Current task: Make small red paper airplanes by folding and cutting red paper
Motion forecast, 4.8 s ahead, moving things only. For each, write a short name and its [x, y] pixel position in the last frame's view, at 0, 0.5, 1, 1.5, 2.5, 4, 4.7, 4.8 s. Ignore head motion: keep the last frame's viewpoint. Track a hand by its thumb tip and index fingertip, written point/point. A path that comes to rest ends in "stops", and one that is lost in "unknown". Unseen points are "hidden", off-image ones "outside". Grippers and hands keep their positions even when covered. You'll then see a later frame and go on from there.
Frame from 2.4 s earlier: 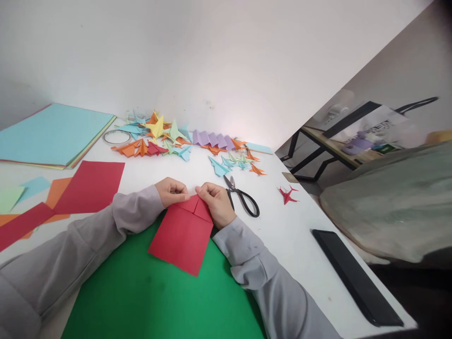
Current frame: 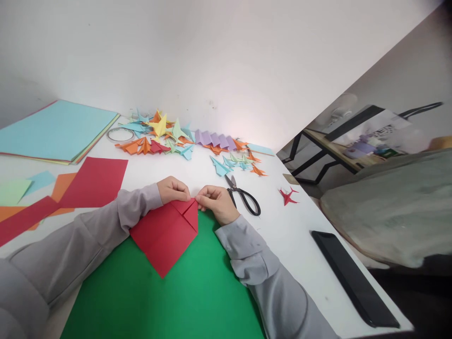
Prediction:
red folded paper sheet: [168, 234] [170, 234] [182, 228] [179, 237] [179, 234] [195, 215] [193, 215] [191, 214]
left hand: [190, 199]/[186, 203] [191, 198]/[189, 202] [189, 195]/[187, 200] [192, 191]/[187, 199] [196, 195]/[192, 197] [197, 194]/[192, 184] [195, 190]/[190, 181] [194, 188]/[190, 181]
right hand: [194, 198]/[198, 200] [199, 188]/[199, 198] [201, 191]/[205, 196] [199, 195]/[205, 202] [192, 203]/[199, 207] [197, 191]/[202, 193] stops

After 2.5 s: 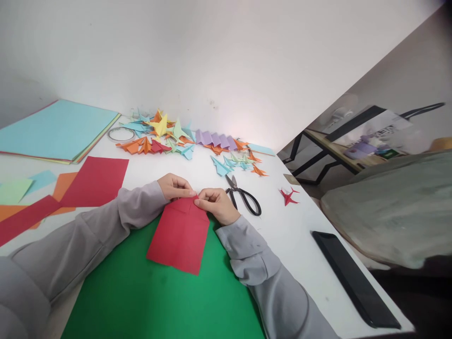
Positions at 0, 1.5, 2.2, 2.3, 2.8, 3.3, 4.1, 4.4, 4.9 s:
red folded paper sheet: [180, 234] [196, 214] [193, 215] [192, 214] [193, 215] [192, 219] [192, 221] [192, 225] [194, 225]
left hand: [197, 194]/[193, 196] [197, 193]/[192, 184] [195, 189]/[191, 181] [195, 188]/[190, 181] [195, 190]/[189, 184] [195, 193]/[189, 187] [196, 193]/[190, 186] [194, 191]/[190, 190] [196, 193]/[193, 192]
right hand: [192, 202]/[199, 206] [198, 190]/[202, 193] [197, 191]/[200, 195] [196, 191]/[199, 194] [199, 188]/[201, 196] [197, 190]/[198, 197] [198, 188]/[199, 198] [193, 194]/[196, 199] [196, 192]/[197, 199]

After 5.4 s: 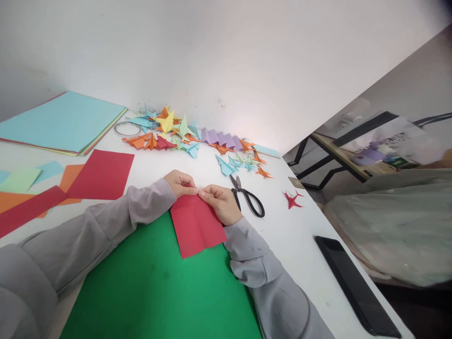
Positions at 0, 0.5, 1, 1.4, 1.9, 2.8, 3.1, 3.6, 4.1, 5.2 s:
red folded paper sheet: [196, 225] [196, 212] [191, 216] stops
left hand: [199, 191]/[196, 193] [192, 170]/[193, 172] [189, 189]/[193, 194] [189, 191]/[192, 196] [189, 193]/[193, 194] [191, 195]/[195, 194] [191, 195]/[195, 194] [191, 195]/[194, 194] [192, 194]/[193, 193] [191, 193]/[196, 190]
right hand: [199, 192]/[200, 197] [203, 186]/[203, 191] [201, 195]/[199, 191] [203, 192]/[204, 197] [207, 191]/[205, 195] [201, 193]/[205, 195] [204, 191]/[205, 196] [203, 192]/[205, 196] [201, 197]/[199, 199] [206, 202]/[195, 200]

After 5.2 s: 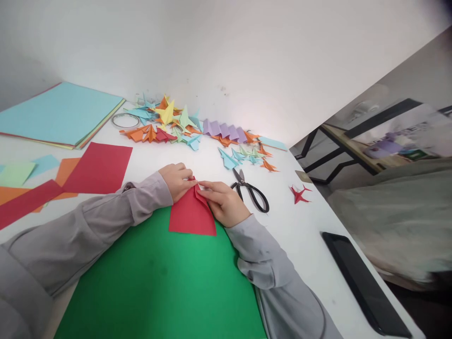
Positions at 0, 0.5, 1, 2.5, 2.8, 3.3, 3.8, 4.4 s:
left hand: [190, 187]/[196, 184] [190, 187]/[196, 184] [190, 186]/[194, 184] [191, 187]/[195, 184] [193, 190]/[195, 184] [193, 190]/[195, 183] [191, 190]/[192, 175] [190, 189]/[194, 176]

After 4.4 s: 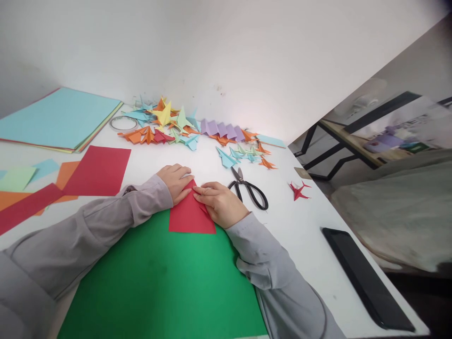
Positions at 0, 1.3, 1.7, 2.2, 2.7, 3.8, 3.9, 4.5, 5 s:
left hand: [190, 189]/[193, 177] [184, 191]/[193, 186] [185, 192]/[193, 187] [185, 192]/[194, 187] [184, 206]/[193, 199] [184, 208]/[193, 200] [183, 208]/[192, 200] [183, 202]/[195, 197] [180, 195]/[191, 193]
right hand: [200, 198]/[190, 198] [199, 198]/[190, 198] [200, 198]/[190, 198] [200, 198]/[190, 198] [205, 196]/[191, 199] [195, 193]/[189, 187] [193, 196]/[189, 190] [207, 240]/[208, 223] [190, 187]/[189, 177]

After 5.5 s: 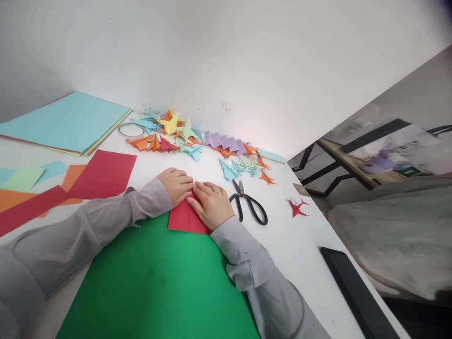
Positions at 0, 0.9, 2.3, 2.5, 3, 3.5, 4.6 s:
left hand: [190, 191]/[195, 186] [190, 198]/[193, 184] [182, 191]/[177, 183] [181, 191]/[177, 185] [191, 199]/[195, 193] [190, 197]/[197, 189] [187, 202]/[195, 198]
right hand: [188, 198]/[190, 188] [192, 214]/[196, 209] [188, 196]/[187, 195] [188, 196]/[188, 195] [193, 192]/[189, 190] [196, 191]/[191, 188] [195, 193]/[194, 182]

